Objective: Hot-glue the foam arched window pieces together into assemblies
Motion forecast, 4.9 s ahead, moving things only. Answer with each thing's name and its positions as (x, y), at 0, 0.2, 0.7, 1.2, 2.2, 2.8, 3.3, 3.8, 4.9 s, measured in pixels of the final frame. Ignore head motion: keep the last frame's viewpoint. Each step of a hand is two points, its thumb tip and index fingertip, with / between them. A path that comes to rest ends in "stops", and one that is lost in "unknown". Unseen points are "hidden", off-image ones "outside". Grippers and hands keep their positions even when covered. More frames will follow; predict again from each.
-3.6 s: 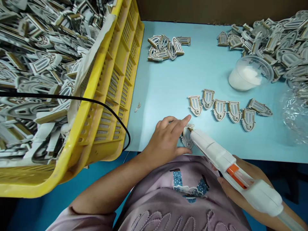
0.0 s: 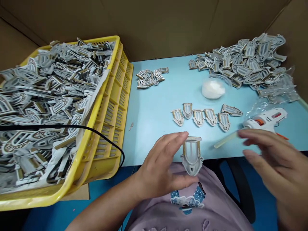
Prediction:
foam arched window piece: (192, 155) (197, 169) (191, 158) (186, 165) (184, 182) (185, 175) (181, 166) (179, 160) (180, 159)
left hand: (198, 184)/(186, 134) (197, 201)/(185, 132) (190, 180)/(183, 139) (183, 179)/(183, 141) (174, 177)/(187, 165) (180, 167)/(191, 169) (171, 148)/(192, 148) (169, 145)/(189, 144) (176, 143)/(188, 154)

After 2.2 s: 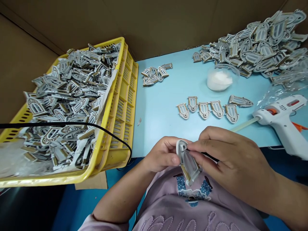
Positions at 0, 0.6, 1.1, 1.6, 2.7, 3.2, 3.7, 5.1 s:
foam arched window piece: (188, 162) (189, 158) (186, 150) (183, 146) (186, 149) (159, 108) stops
foam arched window piece: (183, 111) (183, 111) (183, 111) (183, 111) (183, 111) (183, 111) (183, 111) (183, 119)
left hand: (179, 160)/(193, 153) (185, 152)/(196, 156) (176, 137)/(197, 138) (175, 134)/(195, 134) (182, 135)/(195, 145) (156, 104)/(161, 109) (158, 104)/(155, 104) (178, 125)/(177, 117)
right hand: (195, 148)/(188, 149) (199, 149)/(195, 151) unknown

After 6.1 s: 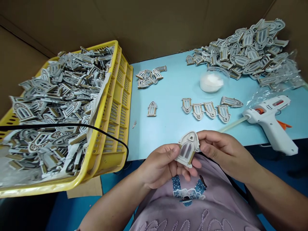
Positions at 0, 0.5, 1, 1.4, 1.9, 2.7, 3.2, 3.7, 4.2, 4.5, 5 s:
foam arched window piece: (188, 150) (186, 151) (188, 151) (191, 153) (188, 149) (186, 147) (189, 150) (181, 137) (187, 132) (185, 134) (184, 135)
left hand: (182, 147)/(196, 157) (180, 151)/(198, 156) (183, 153)/(200, 153) (192, 160)/(201, 154) (181, 149)/(200, 152) (183, 152)/(194, 153) (185, 155)/(196, 155) (175, 138)/(191, 138) (177, 135)/(187, 148) (172, 134)/(191, 146) (171, 134)/(187, 148)
right hand: (197, 146)/(190, 149) (204, 146)/(207, 158) (244, 136)/(240, 147) (198, 145)/(196, 147) (219, 138)/(220, 148) (193, 144)/(193, 140) (199, 141)/(197, 147) (201, 150)/(201, 155) (189, 138)/(188, 144) (192, 133)/(190, 135) (192, 143)/(187, 146)

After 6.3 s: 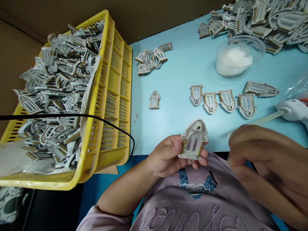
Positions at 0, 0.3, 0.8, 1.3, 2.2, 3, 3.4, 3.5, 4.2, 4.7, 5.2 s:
foam arched window piece: (194, 141) (192, 139) (185, 150) (184, 159) (193, 144) (192, 143) (192, 143) (192, 143) (191, 145) (187, 146) (186, 149)
left hand: (179, 141)/(206, 143) (189, 151)/(201, 135) (199, 170)/(192, 137) (201, 179)/(196, 144) (191, 163)/(200, 152) (185, 150)/(198, 155) (183, 148)/(204, 145) (183, 146)/(205, 146) (184, 153)/(198, 154) (174, 147)/(201, 143) (174, 150)/(195, 126)
right hand: (228, 163)/(221, 166) (206, 158)/(201, 160) (207, 156)/(199, 156) (205, 156)/(201, 160) (214, 164)/(211, 181) (213, 161)/(212, 167) unknown

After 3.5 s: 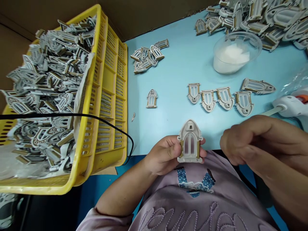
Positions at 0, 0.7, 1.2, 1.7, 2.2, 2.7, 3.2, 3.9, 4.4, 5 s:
foam arched window piece: (190, 142) (189, 144) (185, 145) (184, 148) (161, 116) (158, 110) (155, 105) stops
foam arched window piece: (194, 93) (194, 93) (194, 93) (194, 93) (194, 93) (194, 93) (193, 91) (191, 160) (171, 164) (176, 170)
left hand: (181, 146)/(203, 145) (182, 153)/(196, 152) (172, 147)/(199, 142) (172, 150)/(193, 125) (161, 113)/(160, 107) (177, 104)/(161, 90) (193, 100)/(186, 94) (186, 176)/(199, 133) (161, 168)/(184, 134) (165, 172)/(191, 152)
right hand: (239, 141)/(239, 150) (203, 144)/(201, 148) (223, 141)/(226, 152) (245, 132)/(237, 138) (250, 119)/(221, 115) (292, 119)/(258, 109) (293, 128)/(264, 116) (207, 164)/(207, 139) (201, 162)/(189, 145) (201, 152)/(182, 143)

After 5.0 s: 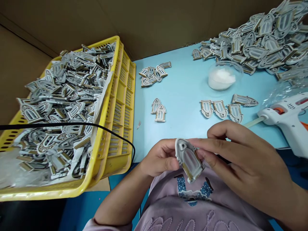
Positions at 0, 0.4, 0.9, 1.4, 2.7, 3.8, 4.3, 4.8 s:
foam arched window piece: (189, 160) (193, 162) (194, 164) (196, 165) (188, 146) (194, 150) (193, 148) (193, 154)
left hand: (179, 165)/(197, 151) (185, 159)/(200, 163) (183, 155)/(203, 163) (187, 149)/(197, 167) (176, 141)/(197, 132) (188, 155)/(198, 135) (189, 158)/(195, 133) (185, 166)/(189, 139)
right hand: (206, 147)/(191, 141) (210, 154)/(201, 160) (221, 155)/(210, 155) (212, 160)/(205, 157) (223, 172)/(224, 175) (219, 178)/(222, 191) (208, 165)/(200, 160) (226, 165)/(222, 174)

